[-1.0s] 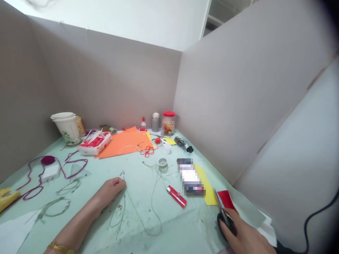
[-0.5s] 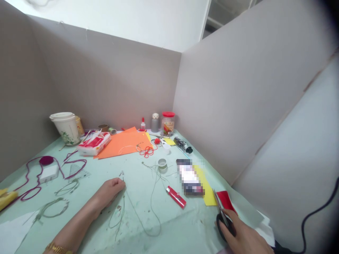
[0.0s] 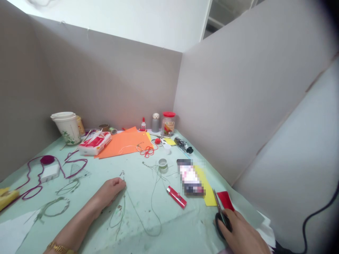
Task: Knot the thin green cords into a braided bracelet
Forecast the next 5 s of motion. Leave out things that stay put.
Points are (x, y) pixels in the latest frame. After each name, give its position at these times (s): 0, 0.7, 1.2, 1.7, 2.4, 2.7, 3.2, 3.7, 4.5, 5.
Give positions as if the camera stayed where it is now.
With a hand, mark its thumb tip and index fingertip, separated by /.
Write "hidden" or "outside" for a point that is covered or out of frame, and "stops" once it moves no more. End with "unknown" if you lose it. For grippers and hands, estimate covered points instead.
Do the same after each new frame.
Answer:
thin green cord with beads: (125, 196) (125, 197) (125, 198) (124, 198) (124, 203) (124, 202) (123, 196) (123, 193) stops
right hand: (221, 217)/(219, 215) (176, 196)/(172, 203) (129, 186)/(129, 181) (125, 185)/(128, 181) (124, 191)/(125, 186) (126, 192)/(125, 188) (126, 190)/(126, 187) stops

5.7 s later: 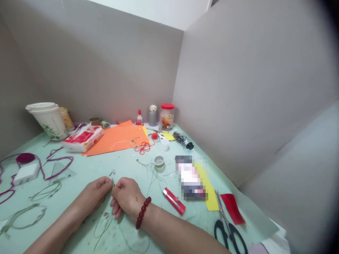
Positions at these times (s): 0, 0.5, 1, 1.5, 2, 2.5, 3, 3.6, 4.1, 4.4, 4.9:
left hand: (117, 181)/(111, 190) (117, 182)/(111, 190) (116, 181)/(111, 190) (117, 182)/(111, 190) (117, 182)/(111, 190) (116, 182)/(111, 190) (118, 183)/(112, 189) (117, 183)/(112, 191) (116, 183)/(112, 190) (115, 182)/(110, 191) (109, 184)/(109, 191)

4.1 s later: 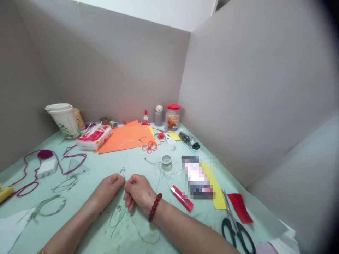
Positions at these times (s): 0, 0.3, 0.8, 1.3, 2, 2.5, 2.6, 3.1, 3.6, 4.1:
left hand: (127, 179)/(123, 186) (127, 178)/(122, 187) (121, 180)/(121, 186) (108, 180)/(111, 182) (119, 180)/(121, 185) (121, 180)/(121, 185) (121, 181)/(121, 187) (125, 179)/(120, 187) stops

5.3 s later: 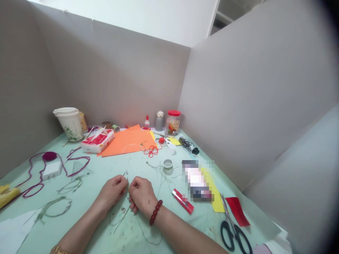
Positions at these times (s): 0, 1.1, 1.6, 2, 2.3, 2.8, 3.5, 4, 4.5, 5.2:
thin green cord with beads: (128, 196) (132, 197) (127, 198) (128, 196) (127, 195) (126, 192) (138, 210) (147, 227) (142, 240) (145, 244)
left hand: (128, 181)/(124, 188) (129, 182)/(126, 188) (127, 184)/(124, 188) (126, 181)/(125, 185) (125, 179)/(125, 184) (124, 175)/(124, 180) (132, 195)/(133, 204) (146, 202)/(150, 200) (137, 229)/(151, 240) (136, 240)/outside
right hand: (130, 191)/(129, 191) (138, 180)/(135, 182) (129, 185)/(129, 186) (131, 183)/(131, 184) (130, 181)/(130, 181) (130, 178)/(131, 179) (144, 190)/(145, 195) (151, 198)/(152, 204) (150, 214)/(149, 218) (153, 228)/(153, 235)

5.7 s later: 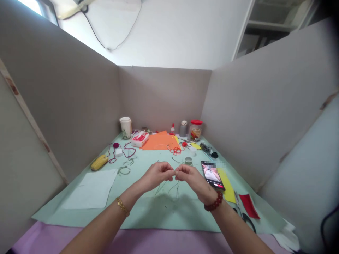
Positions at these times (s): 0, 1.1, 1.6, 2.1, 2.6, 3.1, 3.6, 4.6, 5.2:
thin green cord with beads: (174, 183) (165, 180) (167, 179) (162, 177) (160, 178) (160, 179) (158, 180) (166, 176) (166, 176)
left hand: (175, 173)/(174, 175) (165, 166)/(163, 169) (167, 171)/(166, 173) (166, 164)/(164, 166) (162, 163)/(161, 163) (162, 165)/(161, 165) (163, 165)/(161, 165) (165, 168)/(162, 169) (165, 168)/(162, 170)
right hand: (176, 172)/(177, 176) (173, 169)/(174, 174) (174, 163)/(175, 166) (158, 188)/(161, 195) (156, 202)/(156, 208) (155, 199)/(156, 208) (154, 207)/(153, 214) (170, 164)/(168, 168) (176, 165)/(176, 172)

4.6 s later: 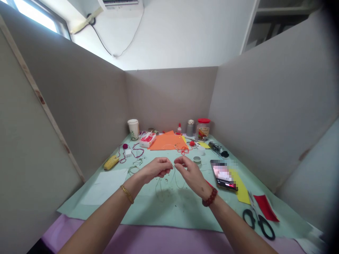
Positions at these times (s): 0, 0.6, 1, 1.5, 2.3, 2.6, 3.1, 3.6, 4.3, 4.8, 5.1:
left hand: (173, 167)/(170, 169) (173, 167)/(171, 170) (173, 167)/(171, 170) (175, 164)/(173, 168) (178, 167)/(178, 173) (180, 169)/(179, 174) (179, 163)/(178, 163) (177, 164)/(179, 168) (179, 163)/(177, 161) (176, 165)/(181, 176) (174, 166)/(187, 177)
right hand: (178, 164)/(176, 167) (184, 164)/(184, 171) (182, 165)/(181, 171) (177, 163)/(178, 167) (181, 157)/(183, 161) (180, 158)/(182, 162) (179, 161)/(183, 167) (179, 164)/(182, 170) (179, 165)/(181, 169) (182, 164)/(182, 168) (183, 170)/(182, 173)

